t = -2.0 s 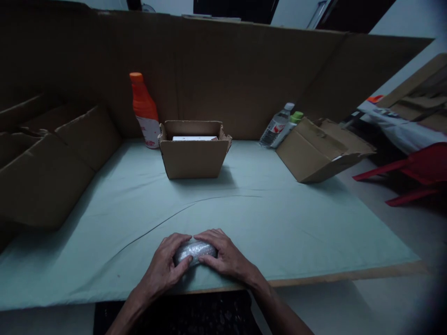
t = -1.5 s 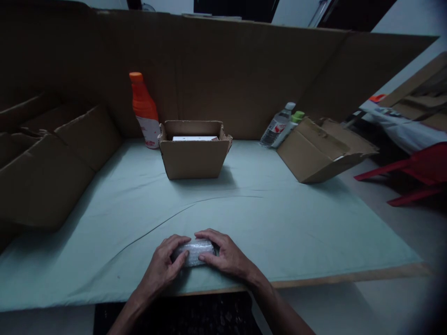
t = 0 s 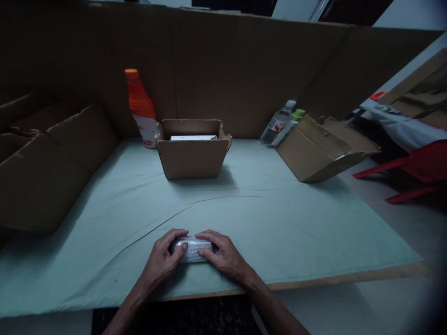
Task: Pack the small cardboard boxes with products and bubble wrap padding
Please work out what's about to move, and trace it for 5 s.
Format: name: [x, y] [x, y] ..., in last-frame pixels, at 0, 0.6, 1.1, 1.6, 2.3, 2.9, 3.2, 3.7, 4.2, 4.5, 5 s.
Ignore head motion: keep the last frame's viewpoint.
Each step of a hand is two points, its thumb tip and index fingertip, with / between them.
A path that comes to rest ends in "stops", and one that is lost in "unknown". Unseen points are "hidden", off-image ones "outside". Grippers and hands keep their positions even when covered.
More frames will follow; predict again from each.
rolled bubble wrap: [193, 249] [193, 251] [193, 251] [193, 251] [194, 247] [193, 246] [193, 244] [189, 244] [188, 247] [184, 248] [180, 248]
left hand: [184, 243]/[189, 235] [185, 246]/[189, 237] [185, 245]/[190, 238] [185, 244]/[190, 238] [185, 240]/[192, 233] [184, 238]/[189, 231] [183, 237]/[187, 230] [180, 243]/[182, 228] [177, 250]/[183, 235] [170, 253]/[178, 237] [168, 252]/[176, 237]
right hand: [201, 251]/[193, 239] [199, 253]/[193, 238] [199, 253]/[193, 237] [199, 252]/[193, 239] [200, 248]/[194, 233] [200, 249]/[195, 232] [201, 248]/[198, 226] [202, 246]/[200, 222] [199, 248]/[195, 226] [194, 246]/[190, 225] [191, 244]/[188, 224]

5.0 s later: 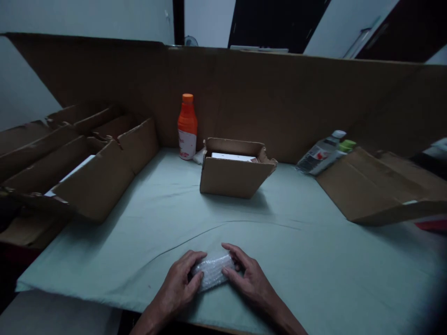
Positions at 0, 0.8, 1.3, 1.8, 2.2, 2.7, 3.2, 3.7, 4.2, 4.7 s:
rolled bubble wrap: [212, 271] [203, 267] [257, 198] [226, 151] [219, 165] [208, 168] [209, 169] [210, 169] [207, 165] [207, 165]
small cardboard box with white carton: [234, 172] [234, 172] [235, 169] [234, 177] [230, 178] [228, 180] [228, 179] [232, 178] [226, 180] [237, 197]
left hand: [201, 272]/[208, 258] [192, 265]/[198, 252] [208, 169]/[216, 155] [210, 173]/[216, 169] [205, 177]/[210, 174] [205, 177]/[210, 173] [205, 177]/[211, 172] [206, 179]/[212, 168] [208, 188]/[201, 173] [218, 209]/[209, 187]
right hand: [224, 269]/[220, 245] [216, 266]/[211, 243] [275, 198]/[276, 179] [238, 145]/[238, 134] [228, 155]/[222, 147] [207, 154]/[208, 153] [203, 163]/[204, 160] [214, 158]/[208, 156] [254, 184]/[256, 174] [273, 203]/[271, 194]

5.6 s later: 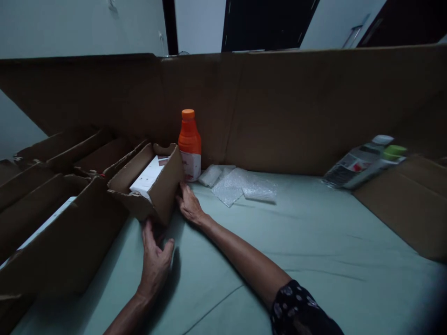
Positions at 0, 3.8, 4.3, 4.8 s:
small cardboard box with purple-white packs: [412, 203] [261, 239] [280, 262] [280, 262]
left hand: [170, 236]/[149, 214] [223, 264]/[214, 250] [229, 321]/[202, 272] outside

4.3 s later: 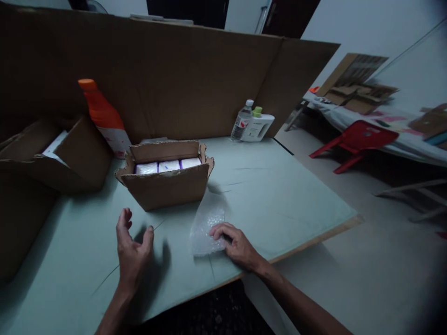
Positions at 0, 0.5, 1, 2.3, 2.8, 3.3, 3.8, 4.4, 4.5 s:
flat bubble wrap sheet: [208, 225] [199, 254] [204, 263] [193, 240] [195, 253] [171, 249] [170, 250] [174, 251] [176, 251]
left hand: [152, 225]/[130, 207] [190, 309]/[198, 269] [187, 308]/[208, 279] [184, 254]/[181, 235] [173, 258]/[184, 254] [132, 266]/[142, 251] [139, 276]/[141, 258] [138, 270]/[129, 254] [143, 271]/[134, 249]
right hand: [224, 241]/[217, 241] [221, 266]/[209, 262] [193, 244]/[184, 242] [208, 256]/[200, 244] [199, 264]/[194, 251] [188, 255]/[180, 253] [203, 234]/[197, 227] [202, 237]/[198, 221] [203, 241]/[196, 219]

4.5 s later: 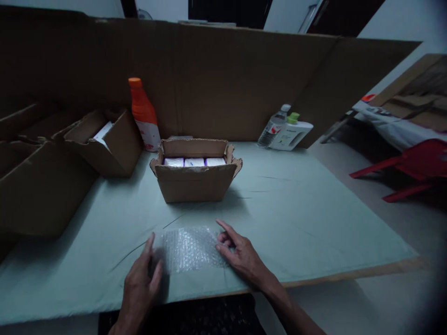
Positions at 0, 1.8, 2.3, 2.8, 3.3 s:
flat bubble wrap sheet: [190, 248] [196, 163] stops
left hand: [158, 259]/[152, 237] [170, 163]/[166, 167] [173, 154]/[175, 152] [180, 152]/[178, 158] [171, 183]/[165, 174]
right hand: [219, 245]/[214, 221] [219, 159]/[222, 166] [220, 152]/[221, 156] [228, 151]/[224, 155] [220, 190]/[223, 175]

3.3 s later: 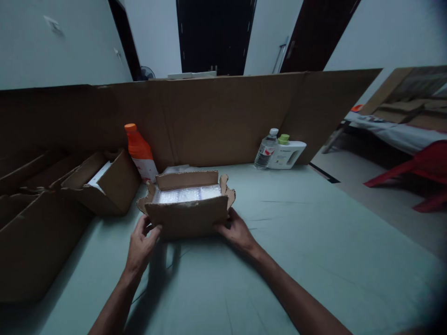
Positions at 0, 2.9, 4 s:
small cardboard box with purple-white packs: [187, 207] [74, 237] [74, 237]
flat bubble wrap sheet: [187, 195] hidden [148, 197]
right hand: [216, 224]/[218, 206] [124, 248]/[122, 252] [127, 246]/[122, 248]

